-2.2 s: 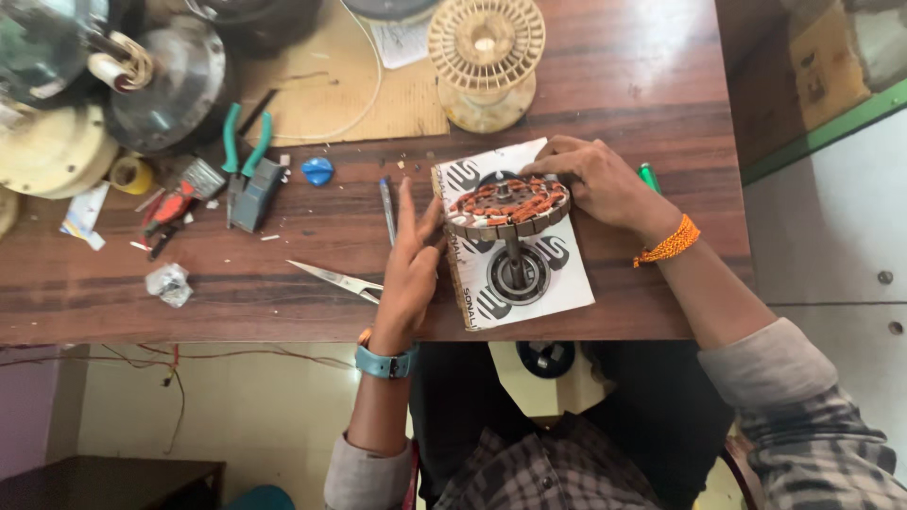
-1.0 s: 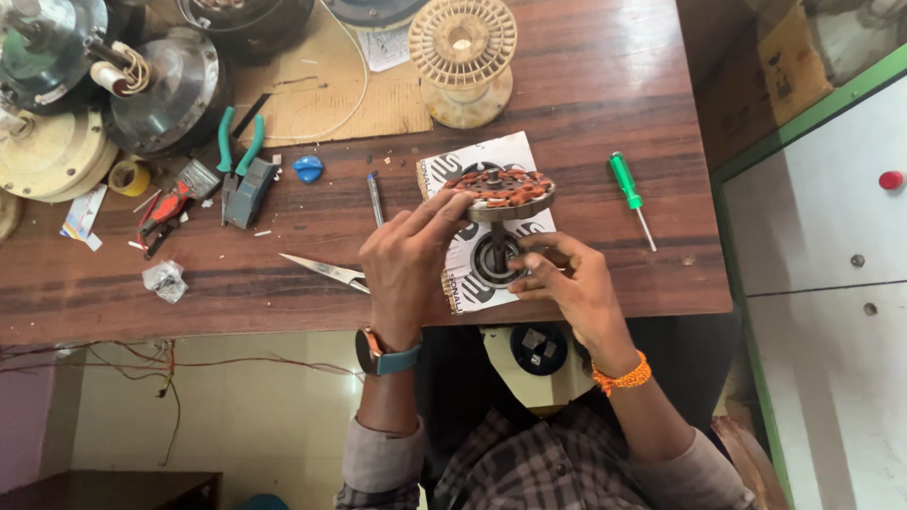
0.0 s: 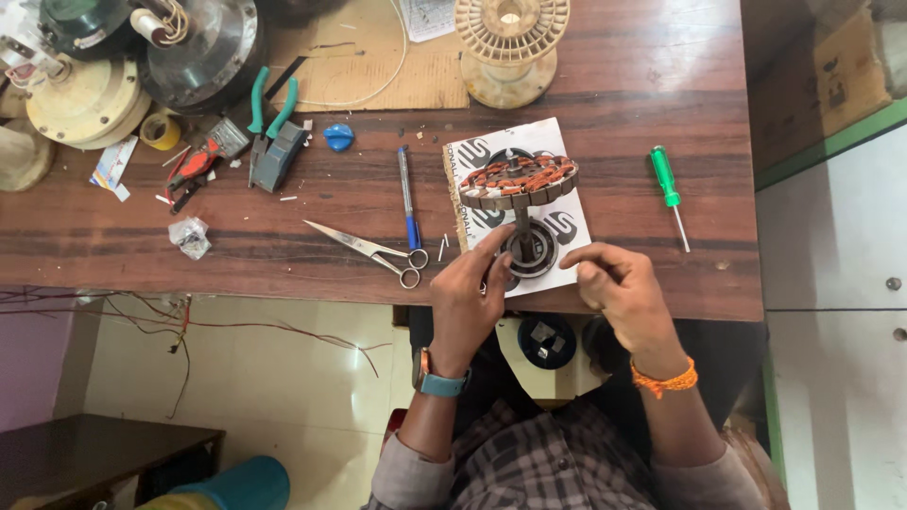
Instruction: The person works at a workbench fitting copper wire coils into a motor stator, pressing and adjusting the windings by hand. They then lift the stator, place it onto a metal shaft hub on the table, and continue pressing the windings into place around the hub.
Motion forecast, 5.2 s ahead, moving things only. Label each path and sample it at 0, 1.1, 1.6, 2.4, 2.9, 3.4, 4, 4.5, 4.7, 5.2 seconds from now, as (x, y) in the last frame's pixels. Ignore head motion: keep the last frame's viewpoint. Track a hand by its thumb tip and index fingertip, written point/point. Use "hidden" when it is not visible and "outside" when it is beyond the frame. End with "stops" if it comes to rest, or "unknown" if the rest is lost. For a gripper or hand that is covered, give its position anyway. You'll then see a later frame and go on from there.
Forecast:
left hand: (509, 256)/(510, 224) (518, 239)/(517, 231) (495, 250)/(492, 245) (497, 267)/(494, 253) (504, 272)/(500, 259) (464, 276)/(468, 273) (472, 293)/(472, 286) (477, 301)/(486, 292) (481, 301)/(491, 292) (498, 290)/(497, 273)
right hand: (582, 266)/(566, 268) (582, 275)/(571, 280) (601, 272)/(585, 277) (544, 246)/(535, 235) (515, 252)/(514, 239) (542, 247)/(540, 234) (498, 311)/(486, 304) (490, 321)/(487, 281) (492, 325)/(488, 301) (561, 304)/(544, 316)

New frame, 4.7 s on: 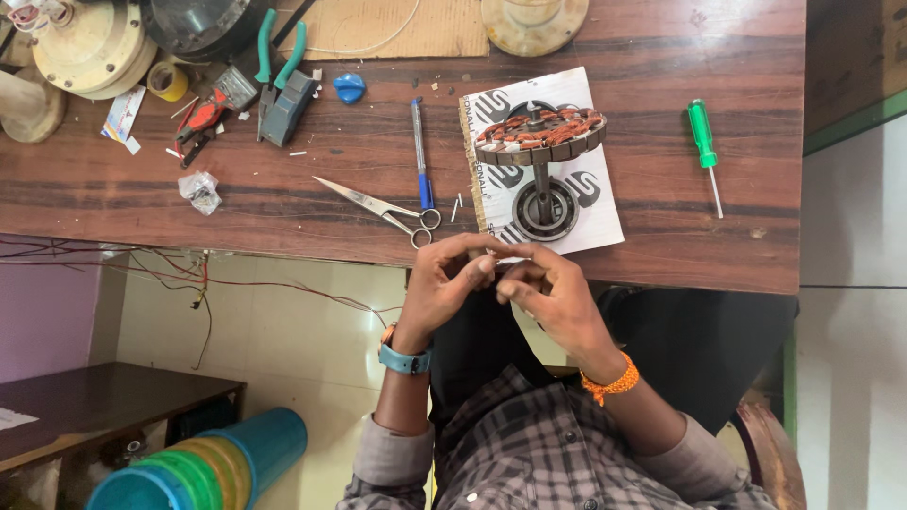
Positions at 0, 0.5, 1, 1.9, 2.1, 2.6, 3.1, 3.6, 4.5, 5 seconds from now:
steel scissors: (378, 205) (378, 205) (378, 205) (378, 205) (378, 201) (376, 188) (387, 174) (373, 191) stops
left hand: (492, 259)/(502, 250) (509, 247)/(509, 230) (525, 221)/(522, 214) (488, 191)/(485, 178) (433, 185)/(428, 172) (409, 200)/(406, 191) (398, 188)/(385, 156) (497, 185)/(492, 169) (523, 162)/(521, 119) (537, 158)/(531, 115)
right hand: (502, 283)/(499, 260) (574, 264)/(556, 276) (685, 243)/(655, 259) (678, 242)/(652, 252) (673, 244)/(650, 253) (593, 286)/(585, 282) (687, 269)/(681, 262) (619, 237)/(610, 225) (548, 177)/(537, 176) (578, 132)/(552, 114)

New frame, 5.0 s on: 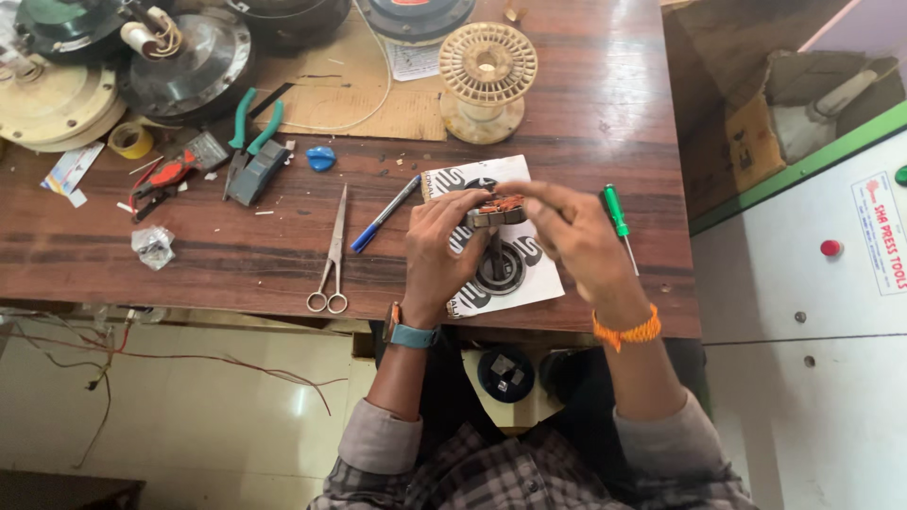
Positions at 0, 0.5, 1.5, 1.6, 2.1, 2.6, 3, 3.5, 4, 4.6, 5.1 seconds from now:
left hand: (491, 227)/(486, 191) (494, 206)/(464, 117) (493, 237)/(497, 189) (493, 230)/(497, 185) (499, 228)/(489, 199) (500, 238)/(487, 202) (489, 191)/(444, 126) (494, 232)/(463, 154) (499, 234)/(493, 204) (490, 203)/(449, 133) (487, 226)/(458, 159)
right hand: (526, 206)/(504, 191) (524, 188)/(507, 175) (510, 276)/(506, 272) (532, 270)/(528, 264) (514, 188)/(515, 181) (514, 174)/(516, 171) (498, 188)/(508, 179) (505, 248)/(510, 249) (543, 224)/(548, 221) (495, 184)/(507, 180) (503, 251)/(509, 254)

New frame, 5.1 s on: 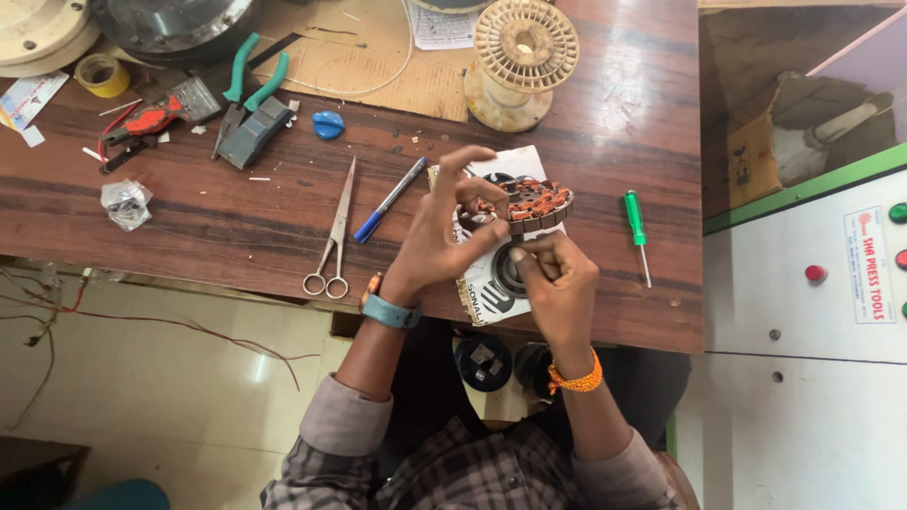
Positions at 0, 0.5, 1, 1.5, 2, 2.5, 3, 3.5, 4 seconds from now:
left hand: (510, 228)/(487, 153) (520, 232)/(517, 192) (519, 235)/(514, 210) (527, 226)/(484, 144) (504, 218)/(478, 137) (532, 245)/(514, 189) (520, 232)/(520, 194) (526, 232)/(521, 189) (526, 230)/(467, 134)
right hand: (516, 253)/(521, 256) (548, 235)/(561, 235) (542, 215)/(553, 207) (519, 180)/(536, 177) (506, 254)/(510, 251) (539, 253)/(542, 256) (551, 210)/(556, 207) (556, 220)/(566, 217) (521, 177)/(538, 171)

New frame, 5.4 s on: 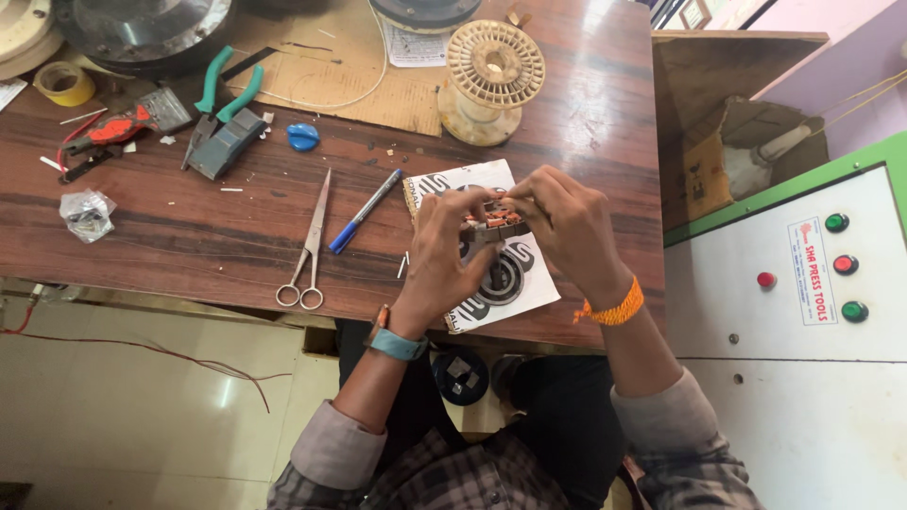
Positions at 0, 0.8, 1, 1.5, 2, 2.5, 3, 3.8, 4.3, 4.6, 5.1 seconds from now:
left hand: (500, 243)/(490, 186) (483, 228)/(457, 142) (506, 245)/(484, 166) (502, 247)/(494, 205) (494, 218)/(439, 132) (479, 224)/(478, 170) (482, 220)/(490, 204) (499, 245)/(499, 215) (494, 245)/(496, 216) (500, 243)/(498, 209) (483, 218)/(433, 130)
right hand: (505, 199)/(517, 197) (487, 264)/(499, 269) (529, 269)/(536, 272) (512, 199)/(524, 200) (489, 188)/(506, 185) (489, 264)/(496, 271) (509, 283)/(511, 291) (508, 292)/(500, 295) (547, 240)/(546, 233) (508, 181)/(512, 175) (490, 229)/(499, 227)

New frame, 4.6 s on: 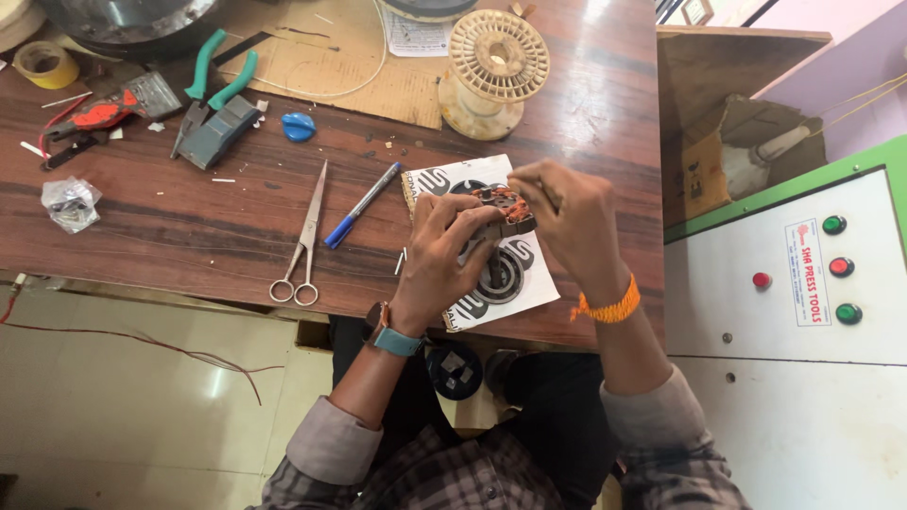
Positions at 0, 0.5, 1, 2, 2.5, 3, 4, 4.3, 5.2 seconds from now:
left hand: (499, 241)/(499, 207) (483, 215)/(433, 124) (494, 235)/(500, 187) (482, 212)/(439, 125) (478, 220)/(451, 136) (498, 232)/(483, 175) (482, 220)/(448, 132) (506, 251)/(496, 176) (488, 208)/(446, 126)
right hand: (509, 179)/(513, 172) (490, 227)/(499, 225) (490, 268)/(496, 275) (495, 178)/(508, 173) (483, 254)/(490, 256) (562, 246)/(570, 246) (487, 248)/(495, 247) (522, 263)/(527, 267) (496, 184)/(505, 181)

